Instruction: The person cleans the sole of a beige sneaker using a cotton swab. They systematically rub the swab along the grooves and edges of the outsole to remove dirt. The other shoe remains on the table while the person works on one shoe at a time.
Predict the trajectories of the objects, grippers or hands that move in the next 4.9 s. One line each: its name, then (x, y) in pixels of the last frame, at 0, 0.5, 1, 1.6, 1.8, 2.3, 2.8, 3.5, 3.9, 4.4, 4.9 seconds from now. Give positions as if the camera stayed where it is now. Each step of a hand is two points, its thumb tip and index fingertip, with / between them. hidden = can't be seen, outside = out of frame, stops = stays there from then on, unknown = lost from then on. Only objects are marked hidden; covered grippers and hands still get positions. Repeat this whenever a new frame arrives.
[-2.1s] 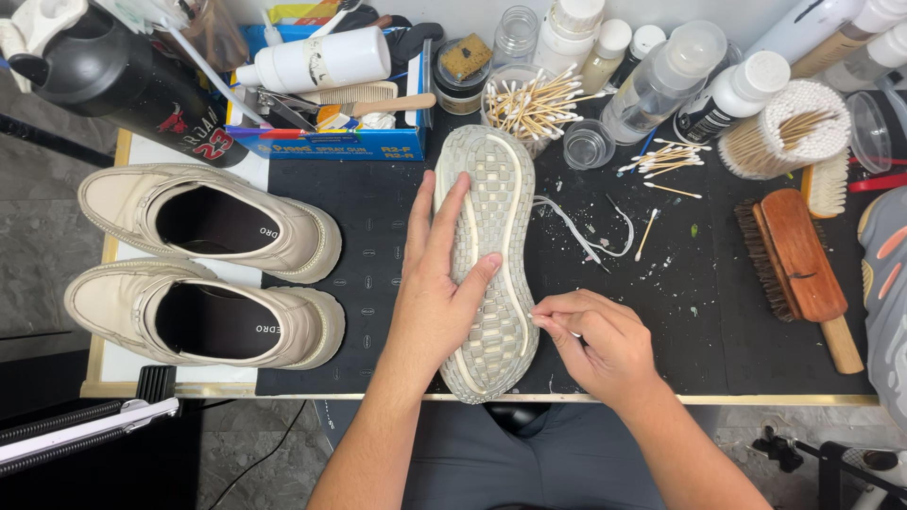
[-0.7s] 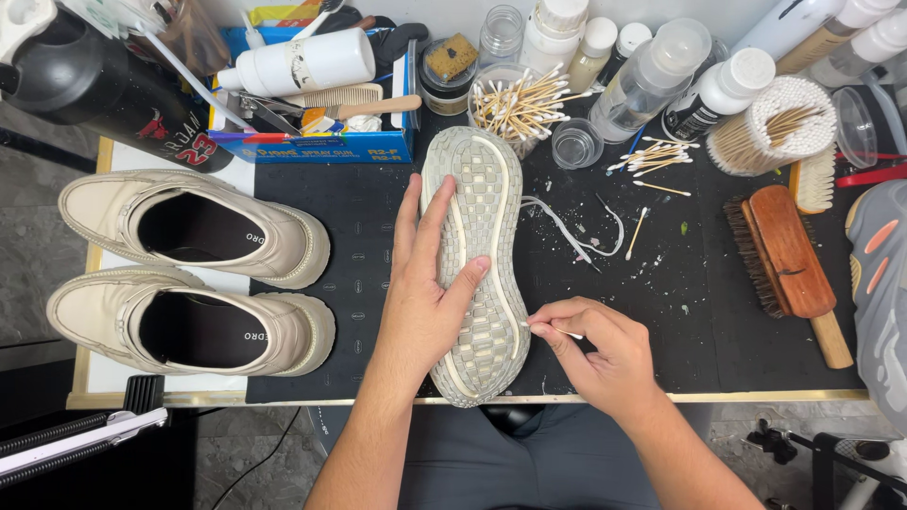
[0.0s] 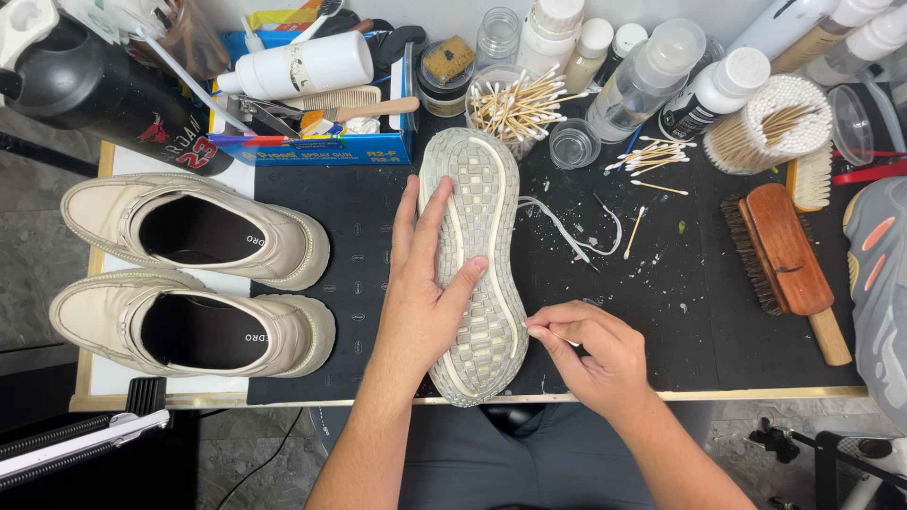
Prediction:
wooden cotton swab: (547, 331) (551, 328) (552, 316) (544, 309) (539, 309) (540, 310) (547, 302) (544, 306) (540, 301) stops
left hand: (482, 263)/(447, 180) (483, 263)/(448, 181) (486, 264)/(450, 181) (486, 263)/(451, 180) (487, 265)/(452, 182) (482, 263)/(447, 181) (470, 265)/(427, 184) stops
right hand: (536, 328)/(556, 334) (537, 325)/(558, 331) (538, 316)/(553, 317) (531, 314)/(546, 313) (527, 315)/(542, 312) (526, 318)/(540, 319) (540, 300)/(553, 304) (532, 306)/(543, 309) (526, 302)/(541, 305) (523, 302)/(536, 303) (523, 310)/(534, 306)

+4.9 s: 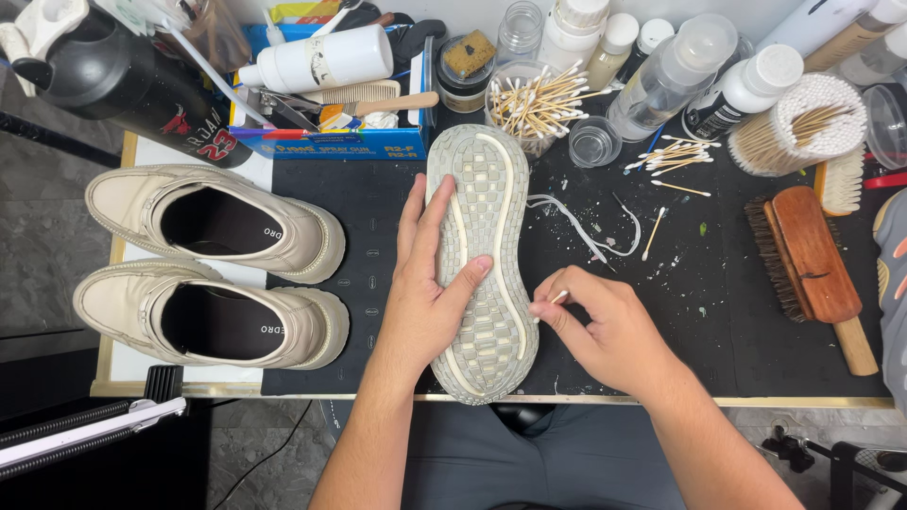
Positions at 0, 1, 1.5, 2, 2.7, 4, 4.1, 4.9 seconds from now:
wooden cotton swab: (551, 305) (548, 318) (570, 327) (566, 326) (564, 321) (567, 335) (566, 337) (559, 326)
right hand: (539, 308)/(551, 305) (534, 322)/(547, 315) (560, 329)/(568, 327) (552, 329)/(559, 330) (551, 320)/(557, 321) (548, 333)/(562, 337) (544, 333)/(560, 337) (542, 326)/(551, 327)

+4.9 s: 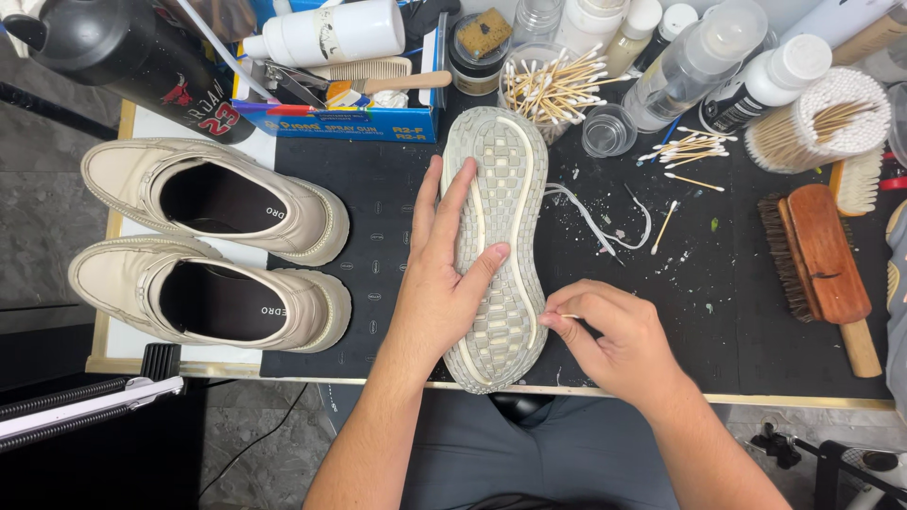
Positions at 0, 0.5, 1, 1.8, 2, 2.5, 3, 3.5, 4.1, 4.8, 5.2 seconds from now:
beige sneaker with grey treaded sole: (495, 249) (495, 251) (496, 248) (491, 247) (487, 247) (464, 249) (472, 252) (489, 251) stops
wooden cotton swab: (565, 316) (559, 313) (564, 316) (565, 315) (566, 319) (599, 321) (560, 323) (560, 340) stops
left hand: (504, 250)/(470, 160) (509, 250)/(475, 162) (511, 249)/(478, 162) (504, 248)/(470, 159) (498, 251)/(465, 162) (470, 253)/(421, 170) (477, 251)/(433, 169) (499, 249)/(460, 165) (504, 251)/(467, 167) stops
right hand: (548, 315)/(557, 317) (547, 314)/(552, 315) (552, 319)/(558, 320) (553, 314)/(560, 317) (557, 320)/(564, 322) (592, 325)/(598, 317) (547, 326)/(556, 316) (552, 342)/(558, 331) (547, 333)/(555, 326) (549, 336)/(553, 328) (546, 338)/(550, 332)

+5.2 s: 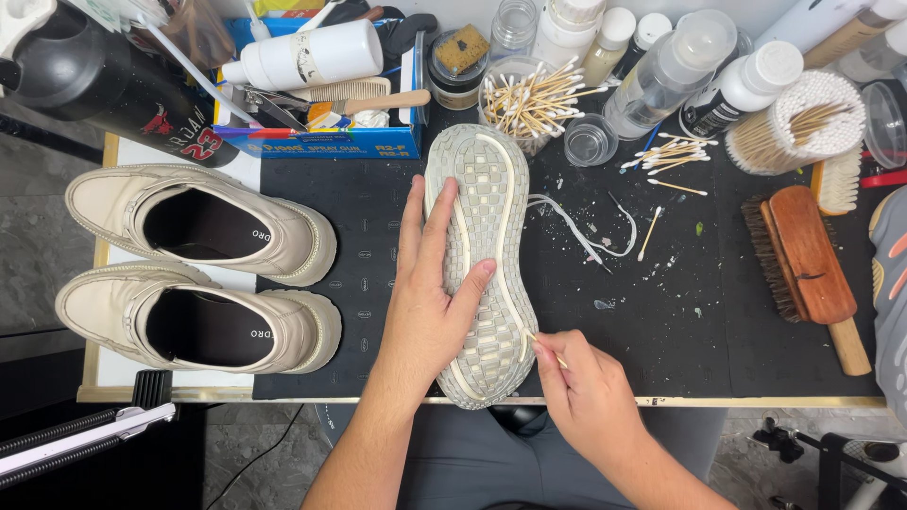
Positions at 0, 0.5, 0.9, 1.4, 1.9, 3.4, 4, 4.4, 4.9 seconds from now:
beige sneaker with grey treaded sole: (480, 266) (480, 263) (476, 264) (476, 262) (476, 262) (470, 267) (473, 267) (473, 267) (446, 267)
wooden cotton swab: (548, 350) (549, 343) (560, 338) (593, 234) (614, 142) (551, 332) (549, 334) (551, 342) (595, 327)
left hand: (491, 265)/(451, 182) (489, 264)/(449, 181) (484, 263)/(439, 183) (481, 263)/(440, 178) (486, 261)/(443, 176) (476, 264)/(433, 183) (479, 267)/(437, 184) (480, 268)/(438, 185) (437, 267)/(404, 197)
right hand: (539, 349)/(542, 342) (536, 343)/(540, 335) (549, 339)/(549, 328) (596, 222)/(595, 220) (600, 138)/(610, 141) (536, 330)/(537, 323) (537, 331)/(539, 325) (539, 336)/(543, 330) (589, 324)/(595, 317)

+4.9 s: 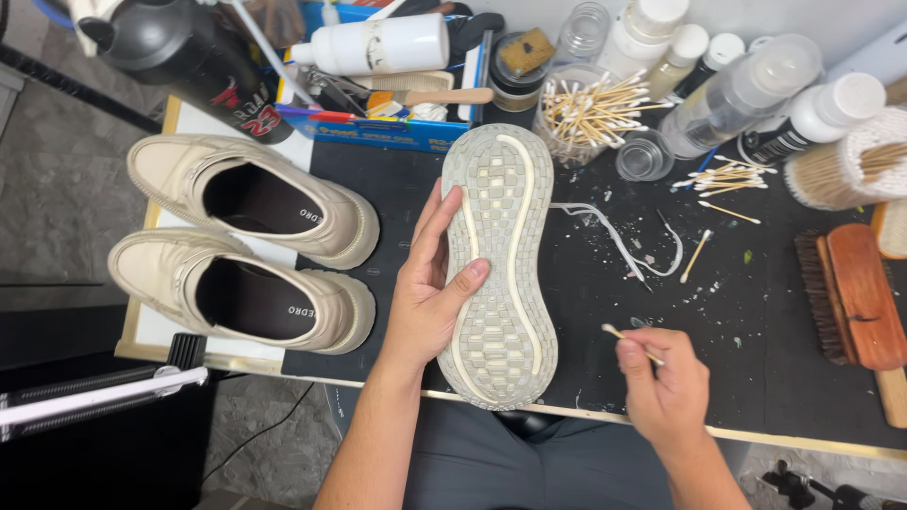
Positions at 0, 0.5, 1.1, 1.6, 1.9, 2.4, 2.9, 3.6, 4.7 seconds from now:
beige sneaker with grey treaded sole: (496, 266) (519, 269) (526, 278) stops
wooden cotton swab: (632, 344) (658, 332) (626, 323) (606, 318) (609, 316) (605, 311) (606, 312) (605, 302) (578, 231)
left hand: (487, 265)/(461, 193) (505, 277)/(463, 216) (527, 301)/(546, 272) (531, 299)/(548, 271) (531, 298)/(551, 270) (533, 295)/(553, 267) (526, 293)/(542, 262) (530, 294)/(539, 255) (532, 292)/(519, 239)
right hand: (626, 340)/(633, 334) (654, 331)/(654, 325) (619, 327)/(617, 311) (599, 324)/(600, 309) (603, 327)/(605, 314) (597, 319)/(597, 308) (596, 315)/(592, 303) (592, 303)/(586, 296) (563, 234)/(561, 231)

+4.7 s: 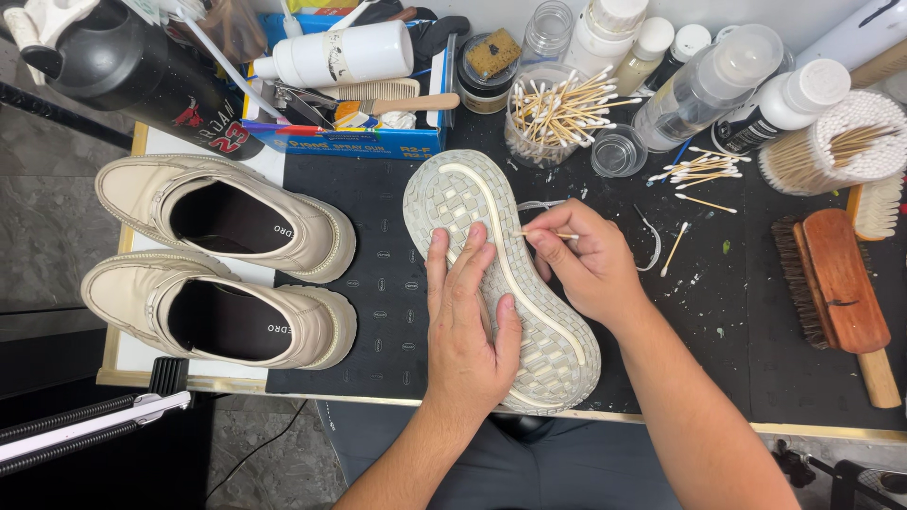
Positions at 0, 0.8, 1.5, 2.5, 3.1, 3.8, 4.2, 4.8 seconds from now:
wooden cotton swab: (550, 234) (558, 238) (556, 219) (552, 233) (569, 226) (565, 232) (551, 220) (554, 232)
left hand: (504, 301)/(486, 248) (512, 298)/(506, 261) (523, 293)/(518, 287) (525, 289)/(521, 282) (523, 291)/(517, 279) (525, 293)/(520, 285) stops
right hand: (535, 238)/(533, 235) (549, 242)/(548, 231) (560, 222)/(547, 210) (548, 237)/(555, 233) (557, 223)/(554, 215) (552, 233)/(552, 216) (546, 223)/(549, 211) (543, 225)/(557, 227)

